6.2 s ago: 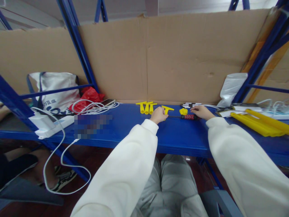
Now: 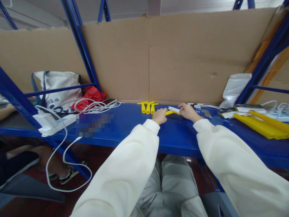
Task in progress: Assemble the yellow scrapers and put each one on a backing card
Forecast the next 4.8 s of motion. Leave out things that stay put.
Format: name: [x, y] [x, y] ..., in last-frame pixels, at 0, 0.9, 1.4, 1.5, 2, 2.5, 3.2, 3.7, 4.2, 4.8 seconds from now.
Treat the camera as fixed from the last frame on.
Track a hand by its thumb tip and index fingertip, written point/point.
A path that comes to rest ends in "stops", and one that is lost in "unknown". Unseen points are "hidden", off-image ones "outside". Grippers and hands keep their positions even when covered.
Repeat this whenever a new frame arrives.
metal scraper blade: [174, 110] [178, 107] [178, 107] [179, 106] [180, 106] [181, 106] [182, 106] [181, 106] [175, 107] [175, 109]
left hand: [164, 117]/[167, 112] [163, 115]/[167, 108] [163, 115]/[167, 108] [164, 115]/[167, 108] [164, 114]/[168, 107] [164, 114]/[168, 108] [165, 114]/[169, 109] [165, 114]/[169, 109] [168, 114]/[174, 108] [168, 115]/[174, 109]
right hand: [181, 111]/[177, 108] [182, 111]/[182, 112] [182, 110]/[182, 111] [183, 110]/[182, 111] [182, 109]/[184, 110] [181, 108]/[185, 110] [182, 109]/[186, 109] [179, 109]/[184, 110] [172, 110]/[178, 113] [172, 111]/[178, 113]

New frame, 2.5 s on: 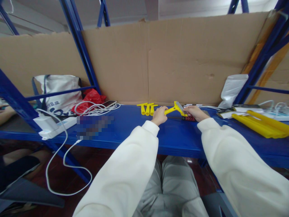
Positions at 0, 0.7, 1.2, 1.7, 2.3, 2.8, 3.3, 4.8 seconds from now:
metal scraper blade: [180, 107] [181, 107] [181, 107] [174, 108] [175, 110] [178, 112] [182, 115] [174, 109]
left hand: [164, 115]/[168, 109] [165, 116]/[169, 110] [165, 115]/[169, 110] [167, 115]/[173, 110] [168, 116]/[174, 110] [171, 117]/[176, 111] [173, 118]/[179, 113] [169, 115]/[174, 109]
right hand: [181, 109]/[185, 111] [181, 110]/[185, 110] [178, 110]/[183, 111] [172, 112]/[178, 114] [172, 113]/[177, 114] [174, 108]/[179, 112] [176, 110]/[179, 112] [174, 113]/[179, 112]

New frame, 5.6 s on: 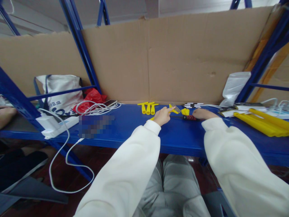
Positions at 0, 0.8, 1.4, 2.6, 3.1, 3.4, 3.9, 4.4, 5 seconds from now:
yellow scraper clamp plate: hidden hidden [185, 110] [194, 101] [188, 106] [183, 107] [180, 111] [179, 113] [177, 109]
red and black screwdriver: [191, 118] [184, 116] stops
right hand: [193, 114]/[192, 116] [180, 109]/[178, 110] [186, 113]/[189, 114] [197, 98]/[195, 99] [187, 104]/[186, 104] [179, 105]/[185, 108] [174, 108]/[181, 112] stops

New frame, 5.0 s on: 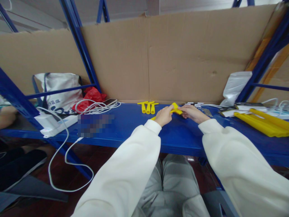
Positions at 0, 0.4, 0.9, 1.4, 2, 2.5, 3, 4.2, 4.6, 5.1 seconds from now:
yellow scraper handle: [172, 112] [172, 111] [173, 112] [174, 114] [175, 115] stops
yellow scraper clamp plate: [177, 108] [177, 108] [178, 109] [180, 112] [181, 113] [181, 113] [181, 114] [181, 115] [181, 116] [181, 118]
small metal screw: hidden hidden hidden hidden hidden hidden hidden hidden [188, 108] [179, 111]
left hand: [171, 114]/[174, 110] [170, 114]/[176, 108] [171, 114]/[175, 110] [173, 116]/[178, 112] [173, 117]/[179, 111] [174, 118]/[179, 112] [174, 118]/[179, 112] [173, 119]/[178, 114] stops
right hand: [174, 107]/[180, 111] [173, 108]/[180, 111] [175, 108]/[180, 111] [178, 109]/[177, 110] [175, 109]/[181, 112] [204, 112]/[202, 109] [201, 113]/[198, 110] unknown

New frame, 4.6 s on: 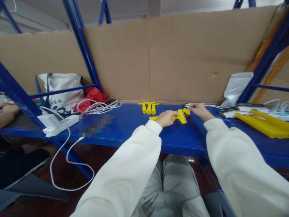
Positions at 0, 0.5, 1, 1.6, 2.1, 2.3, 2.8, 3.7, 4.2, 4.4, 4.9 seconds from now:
yellow scraper handle: [176, 118] [177, 117] [177, 117] [177, 118] [177, 118] [177, 118] [177, 117] [174, 110] stops
yellow scraper clamp plate: [182, 116] [182, 118] [183, 117] [183, 118] [183, 119] [183, 119] [182, 117] [177, 107] [176, 108] stops
small metal screw: [189, 108] [180, 111] [181, 111] [181, 111] [180, 113] [181, 112] [180, 111] hidden hidden hidden hidden
left hand: [174, 119]/[179, 115] [175, 118]/[180, 115] [174, 117]/[180, 115] [174, 118]/[180, 116] [175, 118]/[180, 116] [174, 118]/[180, 116] [175, 116]/[180, 115] [170, 113]/[175, 108] [170, 114]/[173, 106] stops
right hand: [188, 108]/[188, 109] [180, 110]/[181, 112] [180, 110]/[180, 107] [180, 110]/[179, 107] [180, 110]/[179, 111] [181, 110]/[179, 112] [180, 109]/[180, 108] [175, 108]/[176, 112] stops

